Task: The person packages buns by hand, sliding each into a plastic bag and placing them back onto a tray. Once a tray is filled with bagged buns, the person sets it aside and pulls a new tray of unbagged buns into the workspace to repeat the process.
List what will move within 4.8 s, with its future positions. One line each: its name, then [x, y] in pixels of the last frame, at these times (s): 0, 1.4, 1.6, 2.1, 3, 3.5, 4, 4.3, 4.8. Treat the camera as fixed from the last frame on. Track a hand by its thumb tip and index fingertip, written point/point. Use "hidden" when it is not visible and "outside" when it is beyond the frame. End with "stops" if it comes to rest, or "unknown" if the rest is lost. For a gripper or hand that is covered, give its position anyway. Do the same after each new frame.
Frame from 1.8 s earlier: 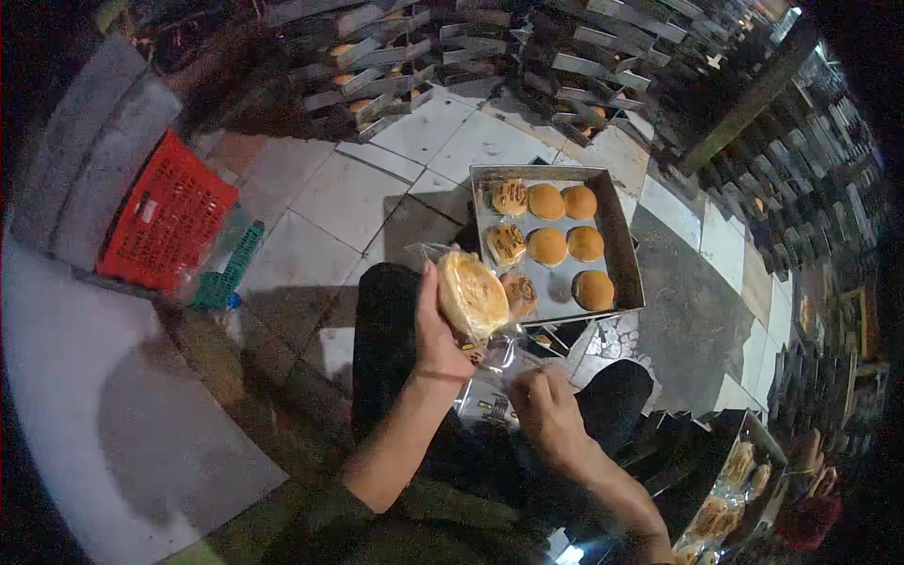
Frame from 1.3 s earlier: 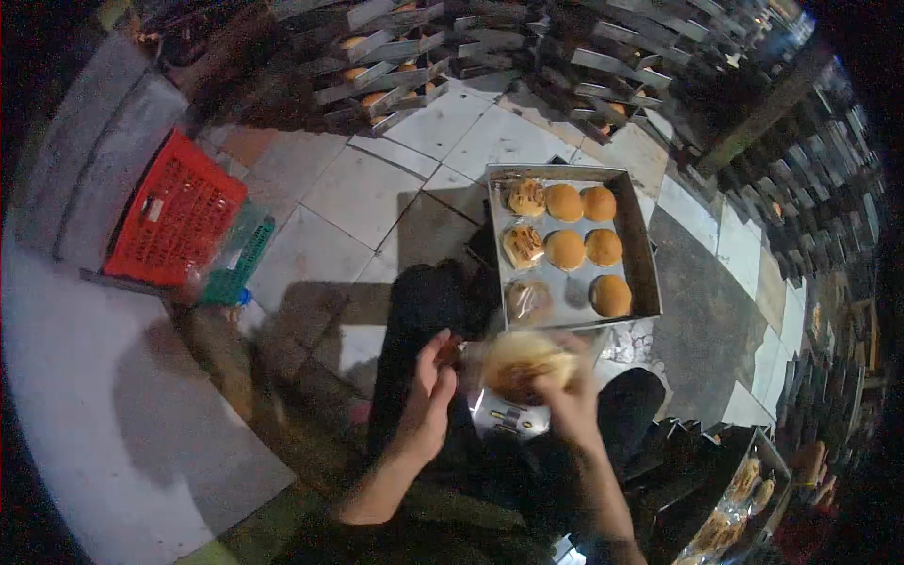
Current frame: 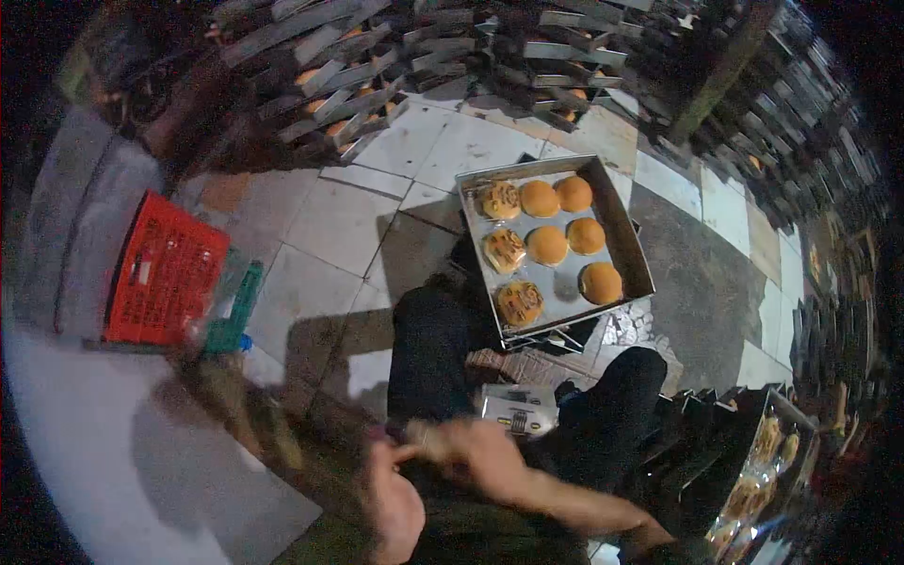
round golden bun: [547, 246] [547, 246] [547, 246] [547, 246] [617, 270] [498, 368] [471, 329] [450, 323] [468, 323]
clear printed plastic bag: hidden [537, 358] [548, 353] [505, 313] [538, 309] [492, 337] [481, 326] [470, 340] [477, 337]
left hand: [358, 445]/[379, 444] [529, 318]/[530, 318] [511, 303]/[510, 306] [468, 268]/[463, 272] [504, 278]/[504, 275] [470, 313]/[467, 279] [407, 328]/[450, 302] [368, 311]/[409, 274] [406, 314]/[452, 279]
right hand: [452, 449]/[458, 406] [590, 353]/[588, 354] [601, 287]/[596, 294] [541, 227]/[539, 236] [632, 238]/[624, 229] [476, 475]/[518, 382] [482, 424]/[463, 397] [499, 438]/[500, 419] [538, 439]/[549, 430]

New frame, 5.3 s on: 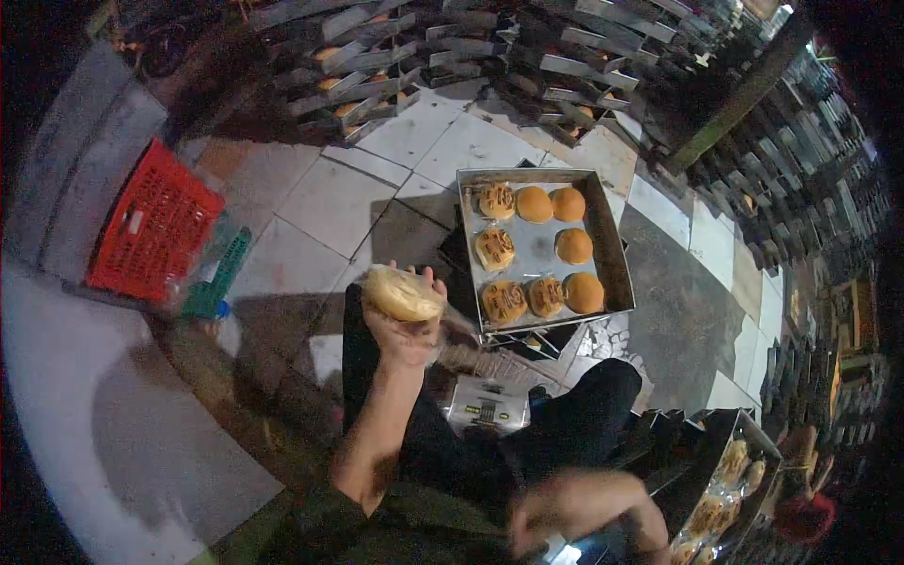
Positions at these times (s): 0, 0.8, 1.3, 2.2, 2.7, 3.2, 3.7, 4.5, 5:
round golden bun: [403, 294] [433, 434] [415, 336] [537, 243] stops
round golden bun: [533, 203] [533, 203] [533, 203] [533, 203] [533, 203] [533, 203] [533, 206] [600, 302] [479, 337]
clear printed plastic bag: [405, 299] [437, 424] [416, 338] [537, 243] stops
clear printed plastic bag: hidden hidden hidden hidden [509, 396] [524, 293] [486, 198] [556, 277] [478, 350]
left hand: [384, 286]/[414, 265] [386, 367]/[375, 360] [359, 293]/[359, 297] [335, 368]/[355, 371] [516, 388]/[519, 368] [491, 281]/[486, 285] [454, 214]/[457, 221] [455, 258]/[426, 239] [414, 296]/[466, 263]
right hand: [527, 526]/[514, 490] [446, 381]/[451, 383] [455, 314]/[462, 316] [555, 291]/[569, 282] [509, 425]/[520, 403] [573, 263]/[573, 270] [531, 194]/[532, 188] [610, 308]/[608, 300] [460, 448]/[499, 357]

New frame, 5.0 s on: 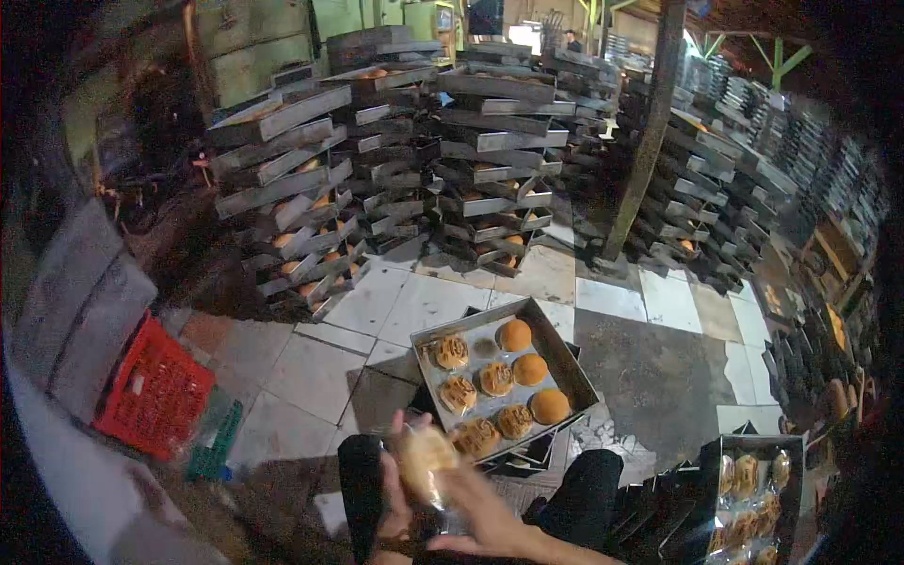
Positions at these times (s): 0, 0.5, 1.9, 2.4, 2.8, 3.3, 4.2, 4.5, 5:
round golden bun: [428, 465] [400, 440] [449, 442] [442, 525] [444, 525] [426, 474] [491, 333] stops
clear printed plastic bag: [429, 473] [415, 453] [469, 441] [456, 519] [453, 510] [430, 473] [491, 333] stops
clear printed plastic bag: hidden hidden hidden hidden hidden hidden hidden [486, 509] [467, 505]
left hand: [376, 445]/[411, 416] [337, 429]/[372, 402] [342, 470]/[395, 446] [362, 515]/[364, 509] [367, 496]/[369, 496] [343, 489]/[347, 495] [368, 512]/[382, 515] [484, 515]/[486, 485] [442, 439]/[446, 439]
right hand: [432, 542]/[444, 475] [450, 497]/[447, 478] [459, 503]/[482, 434] [413, 506]/[409, 501] [413, 492]/[419, 499] [445, 460]/[438, 473] [493, 536]/[482, 521] [502, 522]/[499, 504] [496, 503]/[497, 498]

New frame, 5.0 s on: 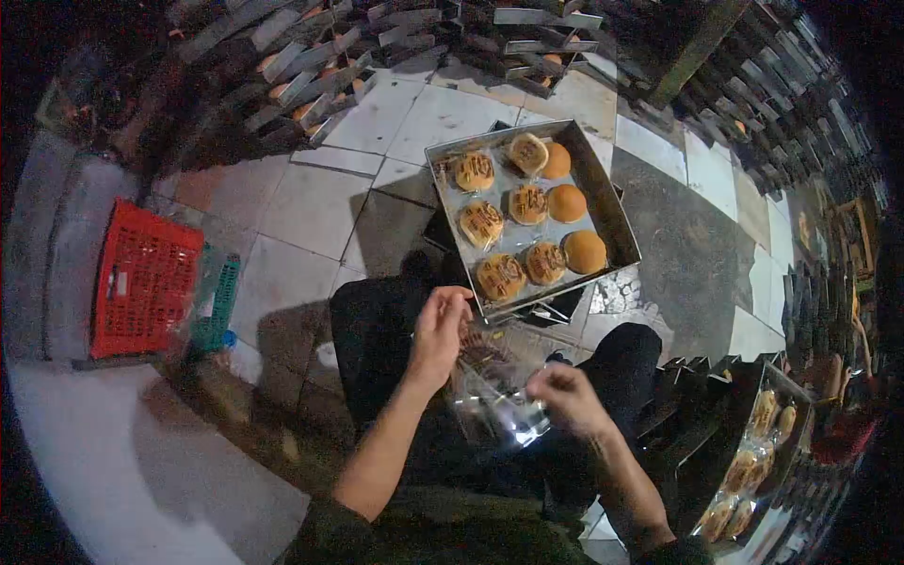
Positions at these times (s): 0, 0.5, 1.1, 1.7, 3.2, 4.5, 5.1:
round golden bun: [583, 251] [583, 251] [590, 263] [575, 303] [452, 300] [408, 304] [524, 320]
clear printed plastic bag: [494, 391] [523, 340] [496, 289] [468, 321] [487, 288] [434, 323] [532, 321]
left hand: [468, 297]/[473, 295] [482, 288]/[487, 277] [436, 220]/[458, 241] [446, 263]/[441, 281] [306, 323]/[354, 269] [297, 324]/[347, 265] [417, 370]/[455, 372]
right hand: [530, 390]/[530, 380] [561, 230]/[562, 235] [583, 260]/[594, 228] [586, 310]/[580, 267] [394, 437]/[387, 343] [489, 423]/[487, 396] [543, 466]/[595, 326]

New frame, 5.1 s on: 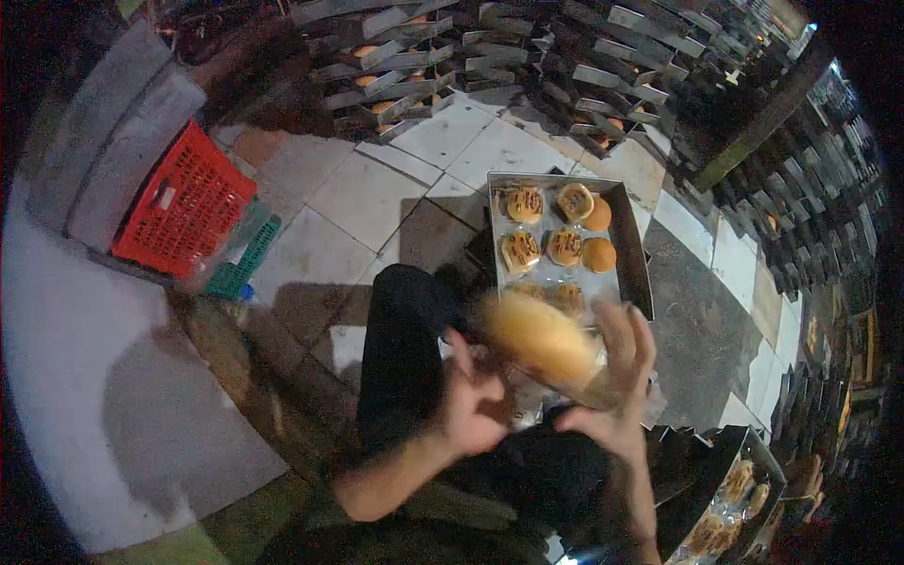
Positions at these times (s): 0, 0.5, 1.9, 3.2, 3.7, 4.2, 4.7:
round golden bun: [541, 342] [450, 412] [615, 292] stops
round golden bun: [599, 254] [599, 254] [599, 254] [599, 254] [599, 254] [595, 253] [627, 244]
clear printed plastic bag: [544, 350] [454, 399] [615, 292] stops
clear printed plastic bag: hidden hidden hidden [552, 260] [547, 238] [524, 237] [548, 280]
left hand: [452, 342]/[490, 347] [401, 349]/[396, 350] [362, 370]/[378, 375] [512, 268]/[496, 275] [505, 238]/[509, 234] [486, 233]/[487, 241] [517, 254]/[517, 256]
right hand: [570, 410]/[622, 312] [460, 350]/[454, 364] [612, 351]/[606, 342] [586, 254]/[586, 259] [584, 230]/[577, 234] [606, 228]/[612, 235] [644, 213]/[626, 213]

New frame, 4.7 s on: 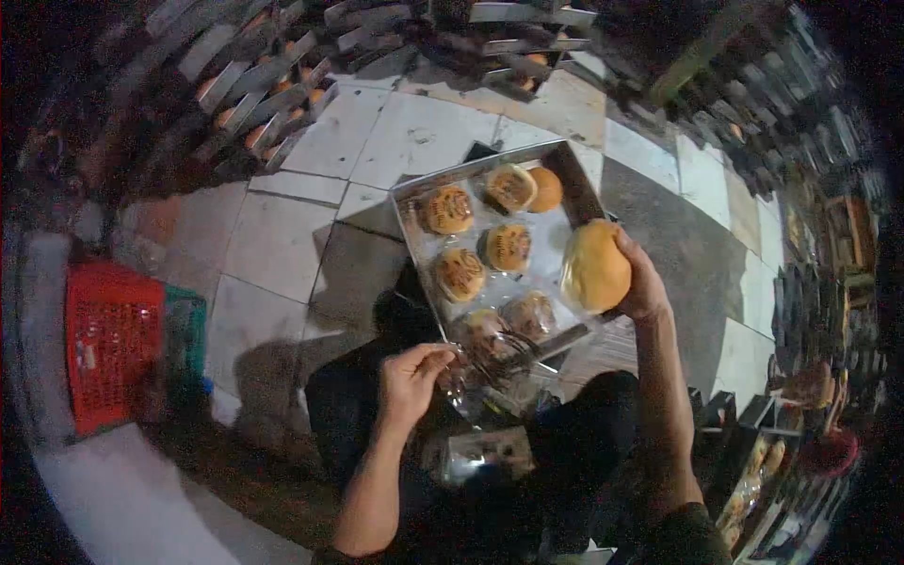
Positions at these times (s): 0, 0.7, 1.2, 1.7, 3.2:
round golden bun: [596, 267] outside outside outside [398, 536]
clear printed plastic bag: [497, 370] [476, 546] outside outside [411, 509]
left hand: [446, 348]/[447, 345] outside/[407, 486] outside/[352, 544] outside/[334, 561] [322, 545]/[371, 512]
right hand: [619, 232]/[590, 225] outside outside outside outside/[501, 550]

